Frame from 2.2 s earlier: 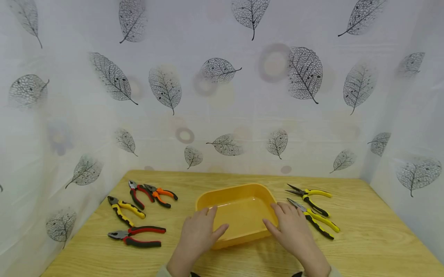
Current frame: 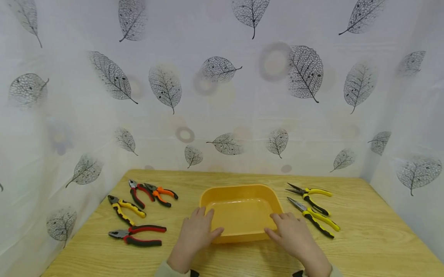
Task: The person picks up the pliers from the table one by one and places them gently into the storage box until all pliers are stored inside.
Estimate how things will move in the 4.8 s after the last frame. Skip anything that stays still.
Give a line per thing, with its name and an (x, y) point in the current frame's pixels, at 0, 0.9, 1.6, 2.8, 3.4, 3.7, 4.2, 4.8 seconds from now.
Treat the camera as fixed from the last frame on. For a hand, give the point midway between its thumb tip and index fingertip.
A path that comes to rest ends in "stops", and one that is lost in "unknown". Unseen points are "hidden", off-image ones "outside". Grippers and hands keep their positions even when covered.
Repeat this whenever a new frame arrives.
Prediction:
left hand: (219, 221) (217, 221) (219, 221) (220, 220) (220, 223) (222, 222) (224, 223) (233, 229)

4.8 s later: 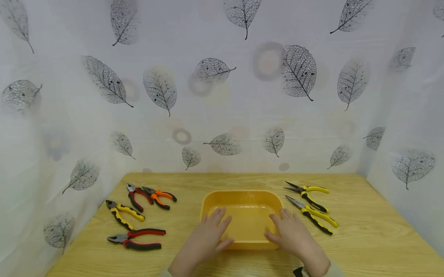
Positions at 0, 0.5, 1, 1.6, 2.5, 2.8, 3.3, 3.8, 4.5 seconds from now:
left hand: (232, 229) (228, 236) (225, 246) (227, 251) unknown
right hand: (267, 227) (267, 227) (267, 226) (267, 224) (264, 212) (266, 211) (275, 209) (284, 207) (297, 210)

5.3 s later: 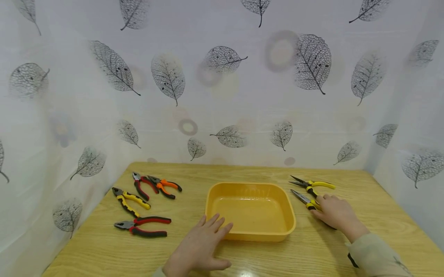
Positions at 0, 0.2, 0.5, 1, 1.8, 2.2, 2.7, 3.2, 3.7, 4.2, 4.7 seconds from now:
yellow-black long-nose pliers with silver jaws: (313, 205) (313, 205) (313, 205) (313, 205) (315, 208) (315, 209) (317, 208) (320, 203) (320, 204) (305, 213) (292, 216)
right hand: (315, 210) (316, 211) (318, 212) (318, 213) (316, 213) (318, 214) (322, 210) (324, 205) (320, 204) (308, 205) (293, 210)

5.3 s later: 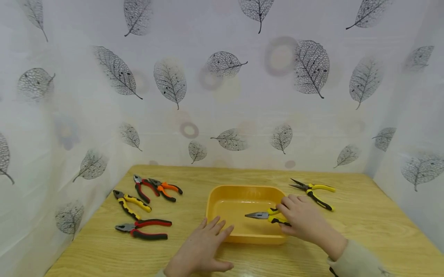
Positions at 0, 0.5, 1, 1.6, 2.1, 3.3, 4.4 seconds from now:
yellow-black long-nose pliers with silver jaws: (275, 216) (269, 217) (267, 218) (263, 218) (257, 219) (255, 224) (255, 225)
right hand: (279, 218) (273, 219) (271, 221) (266, 220) (260, 221) (259, 228) (259, 229)

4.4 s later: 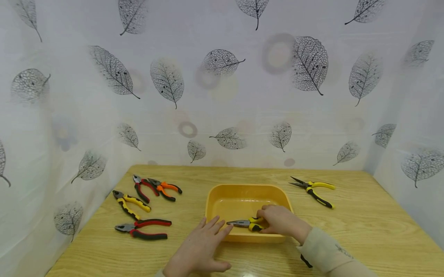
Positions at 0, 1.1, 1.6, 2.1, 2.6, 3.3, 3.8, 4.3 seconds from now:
right hand: (259, 228) (259, 229) (258, 228) (256, 214) (258, 211) (272, 204) (280, 202) (289, 194)

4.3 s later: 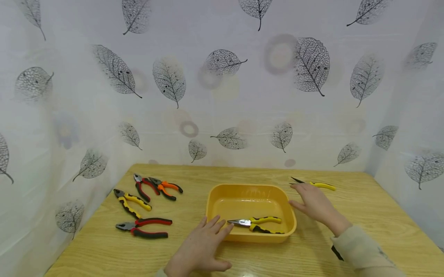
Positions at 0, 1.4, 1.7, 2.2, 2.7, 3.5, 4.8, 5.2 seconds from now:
yellow-black long-nose pliers with dark jaws: (314, 185) (311, 188) (311, 188) (309, 194) (309, 194) (308, 195) (312, 203) (308, 198)
right hand: (290, 194) (304, 205) (304, 209) (303, 216) (303, 212) (308, 198) (314, 210) (311, 204)

